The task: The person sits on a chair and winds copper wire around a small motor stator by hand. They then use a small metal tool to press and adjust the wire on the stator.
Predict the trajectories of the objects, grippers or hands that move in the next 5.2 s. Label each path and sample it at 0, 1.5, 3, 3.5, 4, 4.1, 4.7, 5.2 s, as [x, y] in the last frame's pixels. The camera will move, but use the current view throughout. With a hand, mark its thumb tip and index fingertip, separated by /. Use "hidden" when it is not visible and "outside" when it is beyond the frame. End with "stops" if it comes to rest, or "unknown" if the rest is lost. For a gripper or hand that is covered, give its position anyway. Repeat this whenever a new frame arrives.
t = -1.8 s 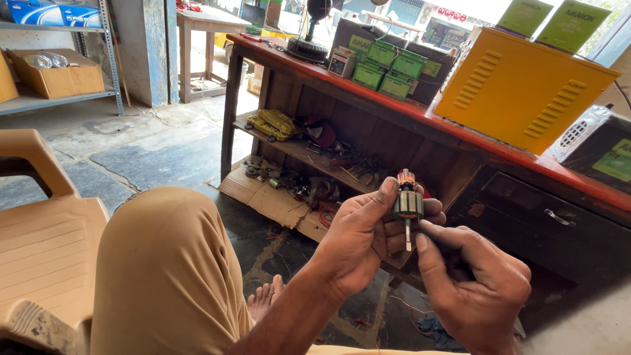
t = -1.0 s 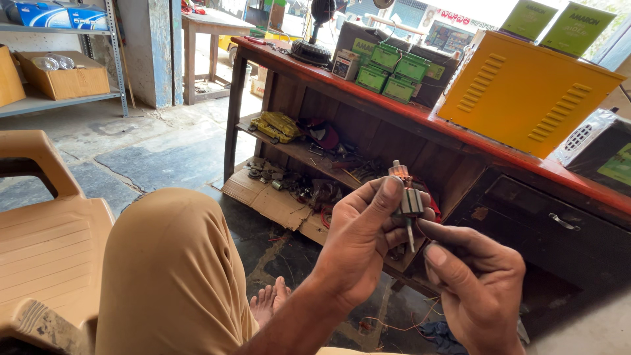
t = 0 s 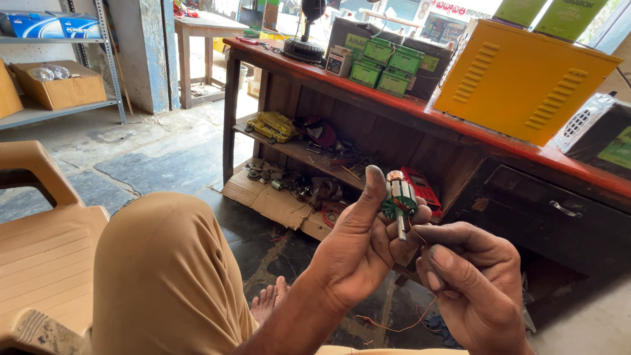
small motor armature with copper windings: [399, 196] [426, 217] [431, 223] [433, 223] [428, 218] [427, 220] [426, 218] [422, 215]
thin copper wire: [420, 237] [441, 230] [446, 232] [450, 229] [444, 229] [440, 230] [437, 229] hidden
left hand: [367, 172]/[403, 194] [430, 230]/[420, 209] [433, 243]/[433, 211] [423, 231]/[437, 211] [427, 235]/[436, 208] [425, 233]/[430, 205] [431, 231]/[431, 199] [410, 231]/[421, 197]
right hand: [442, 252]/[423, 231] [446, 234]/[461, 222] [451, 233]/[464, 223] [455, 230]/[473, 221] [440, 238]/[462, 227] [438, 237]/[459, 225] [433, 232]/[452, 228] [426, 228]/[448, 226]

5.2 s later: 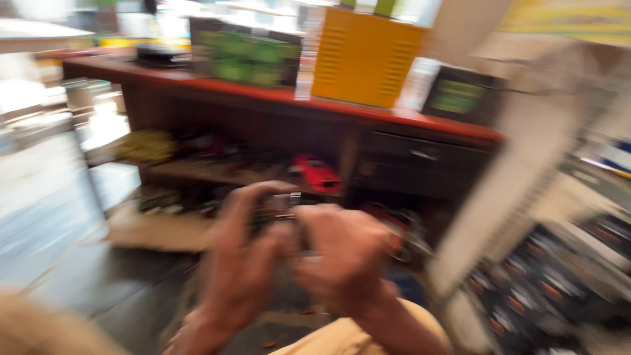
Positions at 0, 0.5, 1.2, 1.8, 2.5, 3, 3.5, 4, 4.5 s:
small motor armature with copper windings: [279, 210] [248, 212] [260, 206] [243, 201] hidden hidden hidden [230, 209] [222, 201]
thin copper wire: hidden hidden hidden hidden hidden hidden [259, 211] [263, 211] [243, 201]
left hand: [273, 229]/[273, 192] [266, 218]/[250, 192] [273, 217]/[258, 193] [256, 209]/[240, 184] unknown
right hand: [281, 223]/[299, 214] [289, 219]/[300, 216] [506, 230]/[527, 200] [590, 188]/[608, 181] [400, 312]/[404, 307] outside outside [283, 199]/[288, 178] [247, 204]/[238, 192]

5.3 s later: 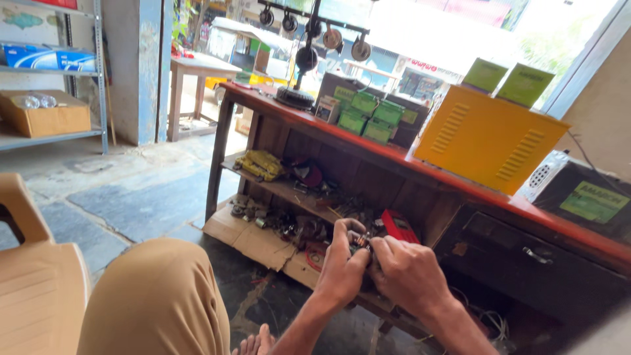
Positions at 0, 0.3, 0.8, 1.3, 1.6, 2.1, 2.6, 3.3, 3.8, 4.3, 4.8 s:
left hand: [363, 249]/[360, 228] [364, 251]/[359, 230] [360, 254]/[358, 233] [355, 256]/[354, 235] [355, 255]/[355, 233] [359, 263]/[363, 238] [375, 258]/[372, 237] [369, 260]/[376, 227] [368, 262]/[374, 225] [370, 254]/[373, 235] [367, 246]/[371, 238]
right hand: [374, 262]/[379, 252] [375, 262]/[381, 252] [372, 269]/[379, 258] [370, 266]/[377, 259] [370, 258]/[377, 256] [375, 270]/[380, 263] [387, 262]/[389, 249] [385, 263]/[386, 253] [378, 263]/[386, 250] [380, 259]/[386, 253] [383, 257]/[383, 255]

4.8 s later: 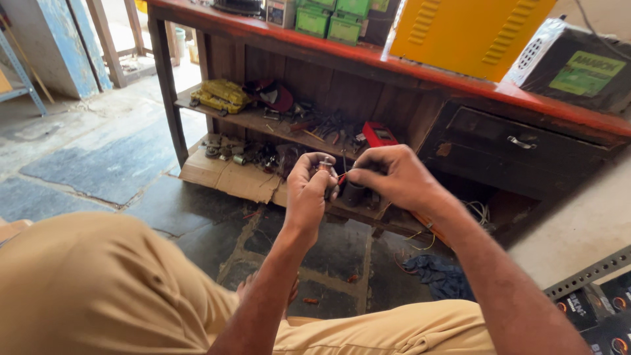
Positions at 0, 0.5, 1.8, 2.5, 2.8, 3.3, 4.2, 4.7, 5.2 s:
small motor armature with copper windings: [325, 174] [304, 179] [315, 285] [271, 296] [276, 292] [285, 238] [301, 177] [300, 171] [290, 193]
thin copper wire: [342, 176] [340, 174] [337, 292] [288, 296] hidden hidden hidden hidden [312, 205]
flat metal strip tool with holes: hidden hidden hidden hidden [280, 307] [295, 271] [337, 171] [358, 166] [365, 201]
left hand: [329, 171]/[333, 161] [305, 178]/[307, 171] [316, 282]/[320, 278] [268, 288]/[273, 286] [276, 296]/[280, 285] [286, 243]/[286, 228] [300, 188]/[306, 165] [300, 194]/[310, 151] [299, 215]/[305, 156]
right hand: [349, 180]/[350, 178] [423, 148]/[429, 141] outside [294, 315]/[288, 295] [280, 317]/[279, 306] [295, 228]/[296, 223] [319, 172]/[325, 176] [344, 171]/[347, 164] [346, 199]/[356, 183]

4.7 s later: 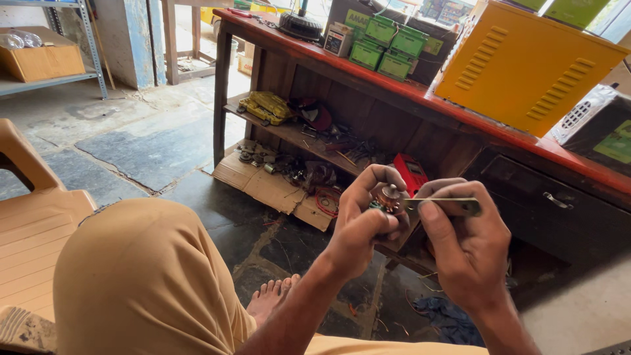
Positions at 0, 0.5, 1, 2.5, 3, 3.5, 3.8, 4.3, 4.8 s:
small motor armature with copper windings: [387, 200] [387, 220] [392, 212] [396, 212] [399, 213] stops
thin copper wire: hidden [407, 235] hidden hidden hidden [424, 242] stops
flat metal strip tool with holes: [443, 206] [461, 241] [443, 242] [459, 257] [457, 262] [475, 253] [459, 259] [482, 257] [461, 259]
left hand: [385, 220]/[398, 184] [397, 241]/[403, 190] [394, 232]/[397, 182] [395, 236]/[396, 178] [400, 236]/[396, 184] stops
right hand: [428, 208]/[431, 202] [443, 236]/[453, 224] [415, 235]/[436, 232] [432, 240]/[445, 240] [426, 240]/[449, 248] [452, 235]/[462, 238] [433, 240]/[455, 251] [456, 239]/[467, 249] [435, 240]/[450, 243]

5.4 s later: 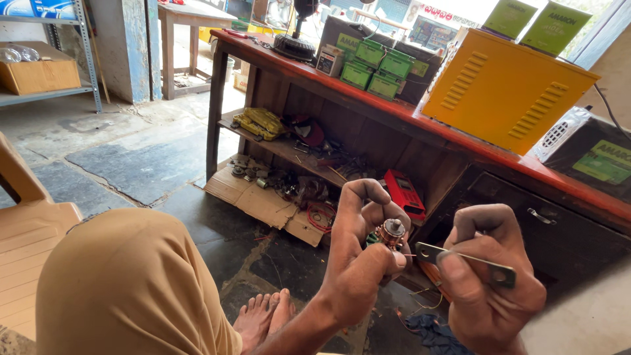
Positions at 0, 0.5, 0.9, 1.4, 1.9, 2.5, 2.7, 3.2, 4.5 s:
small motor armature with copper windings: [389, 234] [389, 237] [389, 237] [382, 232] [380, 229] [379, 233] [380, 233] [378, 229] [402, 251]
thin copper wire: [410, 255] [412, 255] [409, 254] [404, 253] [406, 250] [402, 253] [401, 254] hidden [442, 269]
flat metal strip tool with holes: [465, 265] [451, 273] [445, 276] [437, 271] [437, 264] [438, 271] [446, 270] [429, 269] [528, 270]
left hand: [388, 256]/[383, 199] [387, 255]/[381, 200] [388, 256]/[384, 201] [382, 251]/[376, 197] [381, 250]/[374, 195] [377, 252]/[373, 194] [377, 253]/[374, 194] [376, 247]/[369, 191] [413, 273]/[418, 241]
right hand: [440, 254]/[440, 257] [430, 251]/[437, 261] [424, 259]/[433, 267] [414, 256]/[427, 269] [419, 253]/[428, 264] [416, 258]/[426, 274] [423, 257]/[429, 271] [406, 254]/[419, 264] [527, 262]/[494, 264]

